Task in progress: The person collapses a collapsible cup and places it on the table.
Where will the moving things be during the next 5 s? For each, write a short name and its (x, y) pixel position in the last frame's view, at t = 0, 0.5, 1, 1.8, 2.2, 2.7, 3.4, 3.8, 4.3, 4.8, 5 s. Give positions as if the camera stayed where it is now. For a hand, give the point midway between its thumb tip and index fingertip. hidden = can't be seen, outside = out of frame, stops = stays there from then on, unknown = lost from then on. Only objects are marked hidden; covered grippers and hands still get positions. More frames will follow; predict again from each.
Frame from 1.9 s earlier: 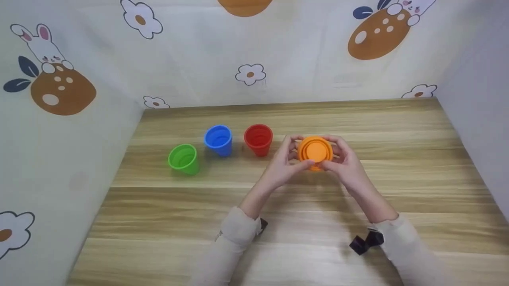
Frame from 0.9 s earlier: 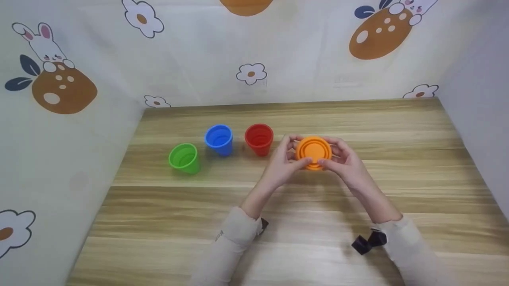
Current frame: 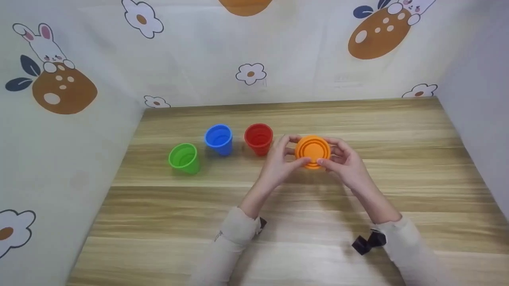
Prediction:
right hand: (316, 152) (317, 153) (321, 150) (321, 152) (321, 152) (323, 151) stops

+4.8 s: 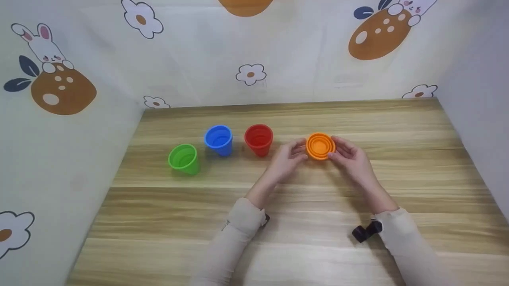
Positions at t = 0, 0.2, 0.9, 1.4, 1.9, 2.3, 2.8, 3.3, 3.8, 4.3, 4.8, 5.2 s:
red collapsible cup: (258, 140) (258, 140) (258, 140) (258, 140) (258, 140) (258, 140) (258, 140) (259, 140) (259, 140) (265, 145) (278, 162) (285, 168)
left hand: (304, 151) (305, 153) (304, 158) (301, 155) (293, 151) (277, 139) (258, 133) (254, 135) (253, 141) (257, 143) (270, 151) (276, 156)
right hand: (327, 148) (327, 151) (325, 153) (327, 150) (324, 145) (316, 144) (292, 147) (278, 148) (272, 151) (278, 150) (282, 156) (287, 160)

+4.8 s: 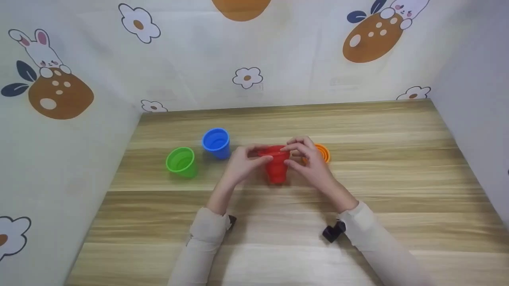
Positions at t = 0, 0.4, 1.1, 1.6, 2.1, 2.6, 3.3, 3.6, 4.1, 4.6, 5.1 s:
red collapsible cup: (275, 164) (282, 169) (287, 171) (290, 165) (288, 162) (293, 167) (291, 161) (296, 166) (292, 160) (294, 158) (292, 163)
left hand: (267, 153) (273, 158) (279, 162) (280, 158) (277, 155) (282, 162) (279, 158) (285, 161) (282, 155) (281, 154) (280, 158)
right hand: (279, 157) (285, 161) (290, 163) (293, 159) (293, 160) (294, 159) (298, 158) (299, 159) (299, 159) (302, 157) (299, 160)

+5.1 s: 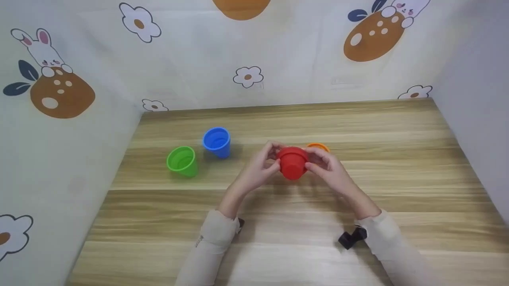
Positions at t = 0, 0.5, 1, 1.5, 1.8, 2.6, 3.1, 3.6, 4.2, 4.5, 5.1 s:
left hand: (280, 157) (287, 167) (285, 162) (288, 164) (288, 162) (290, 163) (287, 157) (289, 159) (290, 158) (288, 155) (293, 160)

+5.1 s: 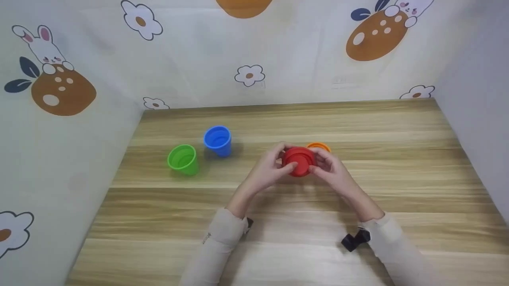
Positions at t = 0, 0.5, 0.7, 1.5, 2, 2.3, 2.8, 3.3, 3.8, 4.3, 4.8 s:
right hand: (303, 162) (302, 162) (303, 162) (301, 159) (301, 158) (302, 157) (305, 153) (307, 152) stops

